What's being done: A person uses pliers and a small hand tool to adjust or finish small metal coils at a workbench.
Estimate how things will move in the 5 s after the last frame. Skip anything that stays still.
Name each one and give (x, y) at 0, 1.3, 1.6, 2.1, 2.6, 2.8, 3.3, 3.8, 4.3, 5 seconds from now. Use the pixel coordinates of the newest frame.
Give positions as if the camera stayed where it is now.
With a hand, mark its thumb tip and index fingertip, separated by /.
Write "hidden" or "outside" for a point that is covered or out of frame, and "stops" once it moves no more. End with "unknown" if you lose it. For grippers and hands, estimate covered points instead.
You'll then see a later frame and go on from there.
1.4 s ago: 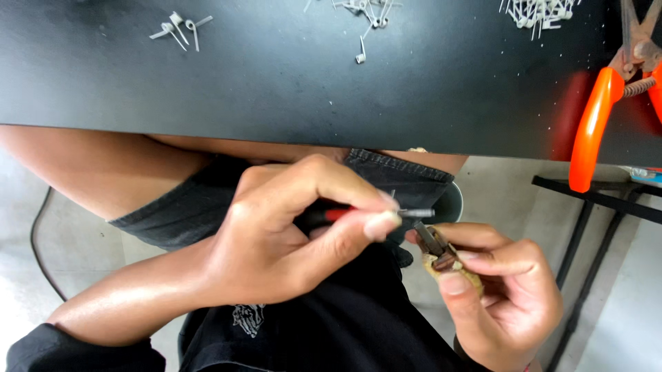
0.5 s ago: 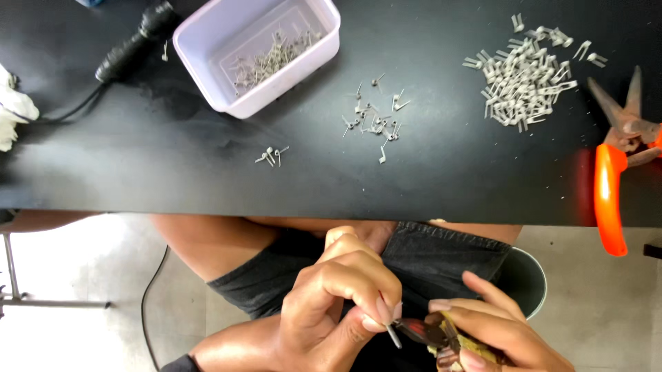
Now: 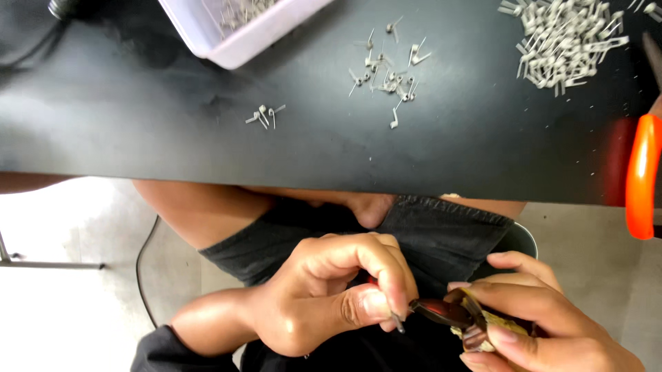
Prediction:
red and black coil rod tool: (391, 312) (357, 248) (359, 243) (347, 239) (362, 241) (364, 243) (341, 263) (370, 307) (358, 305) (370, 289)
pliers with yellow wrapped handles: (474, 321) (461, 307) (459, 304) (447, 299) (452, 298) (449, 295) (460, 306) outside outside outside
small metal coil: (396, 317) hidden hidden (410, 244) (418, 238) (423, 239) (403, 270) (417, 366) (414, 341) (415, 346)
left hand: (391, 302)/(397, 308) (390, 254)/(387, 265) (392, 249)/(388, 260) (389, 231)/(385, 247) (395, 243)/(391, 250) (398, 244)/(392, 250) (379, 280)/(390, 260) (398, 363)/(415, 327) (399, 368)/(402, 327) (395, 337)/(415, 334)
right hand: (477, 343)/(464, 297) (465, 327)/(492, 317) (459, 325)/(492, 315) (448, 323)/(480, 314) (451, 320)/(487, 311) (445, 315)/(480, 308) (473, 323)/(489, 312) outside (442, 352)/outside (433, 356)/(463, 360)

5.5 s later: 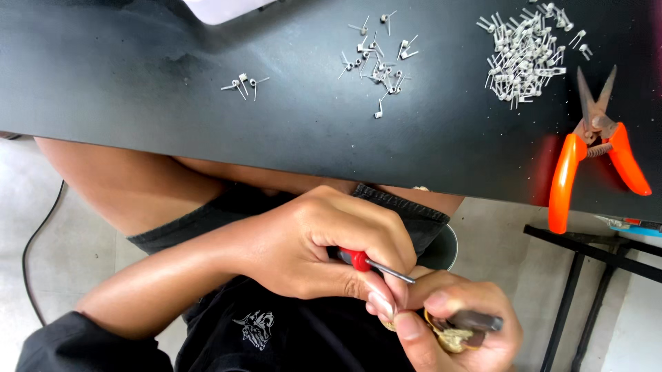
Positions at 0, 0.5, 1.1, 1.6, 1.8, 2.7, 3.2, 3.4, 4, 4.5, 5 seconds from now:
red and black coil rod tool: (361, 260) (359, 255) (373, 156) (319, 229) (335, 239) (346, 231) (344, 235) (347, 231) (379, 236) (401, 268) (360, 219)
pliers with yellow wrapped handles: (455, 335) (452, 330) (363, 245) (383, 257) stops
small metal coil: hidden hidden hidden (378, 145) (378, 145) (378, 145) (377, 147) (390, 163) (454, 236) (469, 169) (480, 116)
left hand: (385, 303)/(404, 295) (380, 295)/(389, 299) (352, 145)/(355, 152) (360, 229)/(361, 256) (356, 250)/(362, 248) (364, 236)/(369, 240) (359, 237)/(370, 245) (366, 238)/(374, 239) (455, 218)/(437, 220) (435, 247)/(464, 250) (424, 230)/(404, 191)
right hand: (405, 313)/(437, 308) (395, 309)/(429, 304) (356, 250)/(365, 226) (408, 195)/(399, 178) (403, 183)/(394, 167) (408, 157)/(390, 145) (399, 146)/(382, 134) (380, 152)/(378, 138) (471, 243)/(476, 232) (481, 263)/(475, 252) (602, 101)/(597, 75)

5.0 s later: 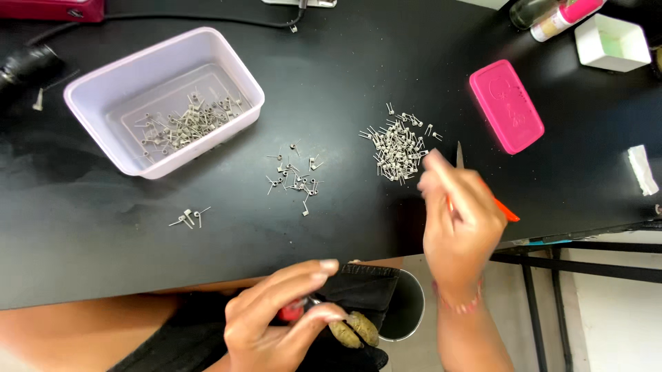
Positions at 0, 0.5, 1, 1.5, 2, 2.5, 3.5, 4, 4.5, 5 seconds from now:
red and black coil rod tool: (295, 309) (243, 329) (256, 328) (266, 329) (275, 329) (287, 315) (323, 329) (337, 315) (316, 307) (307, 301)
pliers with yellow wrapped handles: (352, 328) (352, 328) (352, 328) (352, 328) (352, 328) (352, 328) (352, 328) (340, 325) (397, 332) (379, 329)
small metal coil: (368, 201) (369, 167) stops
small metal coil: hidden hidden (324, 203) (343, 218) (339, 220) (346, 251) (360, 322) (353, 310) (340, 297) (330, 292)
small metal coil: hidden hidden (321, 212) (336, 219) stops
left hand: (349, 303)/(324, 276) (289, 314)/(281, 304) (299, 317)/(295, 304) (311, 320)/(302, 307) (316, 322)/(308, 309) (323, 314)/(321, 293) (348, 327)/(344, 323) (343, 298)/(344, 326) (328, 299)/(338, 299) (320, 296)/(329, 294)
right hand: (439, 179)/(429, 164) (323, 204)/(313, 192) (343, 210)/(329, 200) (362, 221)/(346, 215) (344, 224)/(346, 219) (379, 243)/(368, 245) (374, 323)/(368, 291) (333, 344)/(330, 301) (404, 341)/(413, 316) (380, 342)/(399, 336)

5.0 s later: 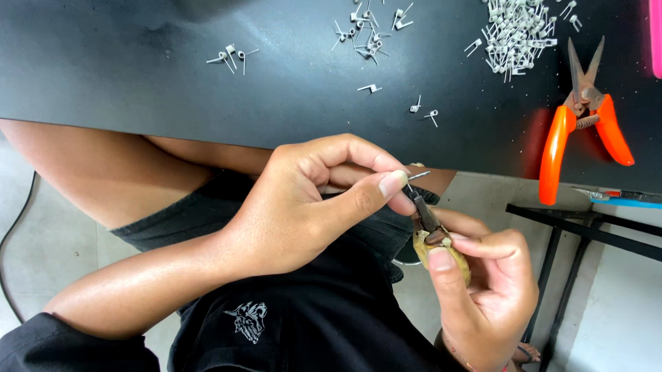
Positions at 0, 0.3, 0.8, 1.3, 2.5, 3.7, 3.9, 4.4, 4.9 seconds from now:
red and black coil rod tool: (374, 186) (375, 190) (354, 190) (355, 199) (372, 197) (366, 142) (365, 173) (354, 192) (356, 188)
pliers with yellow wrapped handles: (435, 242) (434, 241) (418, 254) (423, 248) (424, 246) (431, 254) (439, 252) (426, 250) (419, 248)
small metal coil: (408, 181) (407, 183) (383, 181) (384, 190) (395, 187) (375, 145) (387, 178) (400, 185) (401, 176)
left hand: (397, 182)/(402, 185) (397, 182)/(402, 190) (363, 186)/(396, 178) (368, 189)/(376, 200) (379, 188)/(396, 191) (336, 170)/(358, 119) (358, 172)/(377, 151) (385, 184)/(402, 161) (386, 178)/(400, 155)
right hand: (438, 254)/(461, 253) (434, 252)/(455, 251) (419, 261)/(441, 260) (426, 252)/(447, 251) (431, 256)/(451, 250) (422, 266)/(451, 272) (440, 265)/(461, 257) (434, 259)/(450, 252) (433, 255)/(445, 245)

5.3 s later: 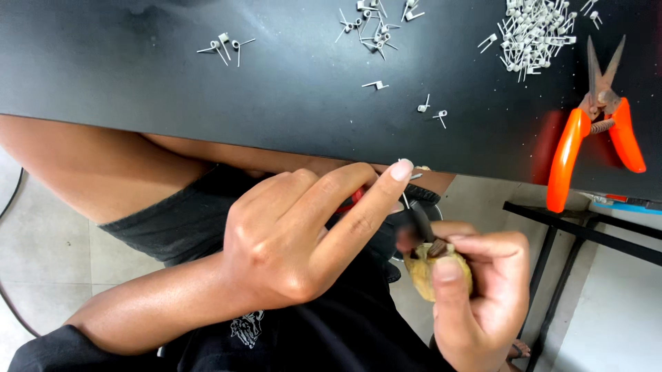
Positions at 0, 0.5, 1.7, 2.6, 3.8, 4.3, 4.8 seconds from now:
red and black coil rod tool: (357, 195) (355, 193) (360, 190) (361, 184) (354, 185) (366, 185) (377, 206)
pliers with yellow wrapped handles: (435, 254) (421, 249) (425, 253) (432, 257) (432, 260) (430, 255) (436, 253)
small metal coil: (403, 184) (402, 181) (404, 182) (405, 183) (398, 185) (396, 184) (410, 200)
left hand: (372, 184)/(403, 163) (388, 191)/(404, 161) (382, 187)/(405, 163) (398, 179)/(403, 164) (392, 186)/(397, 168) (374, 185)/(392, 178) (402, 223)/(402, 192)
right hand: (444, 262)/(459, 248) (430, 263)/(447, 257) (426, 266)/(449, 260) (424, 268)/(455, 269) (425, 272)/(455, 272) (422, 264)/(451, 268) (433, 264)/(462, 262)

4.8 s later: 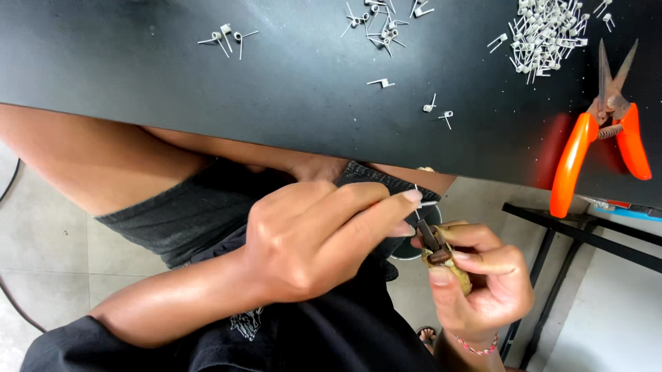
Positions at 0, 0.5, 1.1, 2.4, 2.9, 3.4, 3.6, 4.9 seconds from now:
red and black coil rod tool: (383, 209) (384, 204) (383, 195) (389, 197) (381, 197) (369, 201) (368, 200) (405, 283)
pliers with yellow wrapped handles: (439, 255) (443, 247) (438, 248) (437, 247) (437, 240) (441, 258) (440, 259) (387, 272)
small metal coil: (417, 204) (417, 196) (414, 195) (423, 196) (412, 187) (426, 202) (425, 201) (417, 294)
left hand: (408, 226)/(409, 195) (396, 197)/(411, 180) (392, 193)/(411, 197) (412, 208)/(408, 187) (391, 183)/(407, 210) (416, 199)/(407, 195) (415, 199)/(406, 195) (401, 281)/(392, 273)
right hand: (436, 267)/(464, 266) (438, 258)/(464, 256) (432, 259)/(457, 257) (435, 259)/(461, 259) (431, 256)/(455, 257) (436, 270)/(462, 271) (437, 270)/(462, 271) (398, 286)/(384, 238)

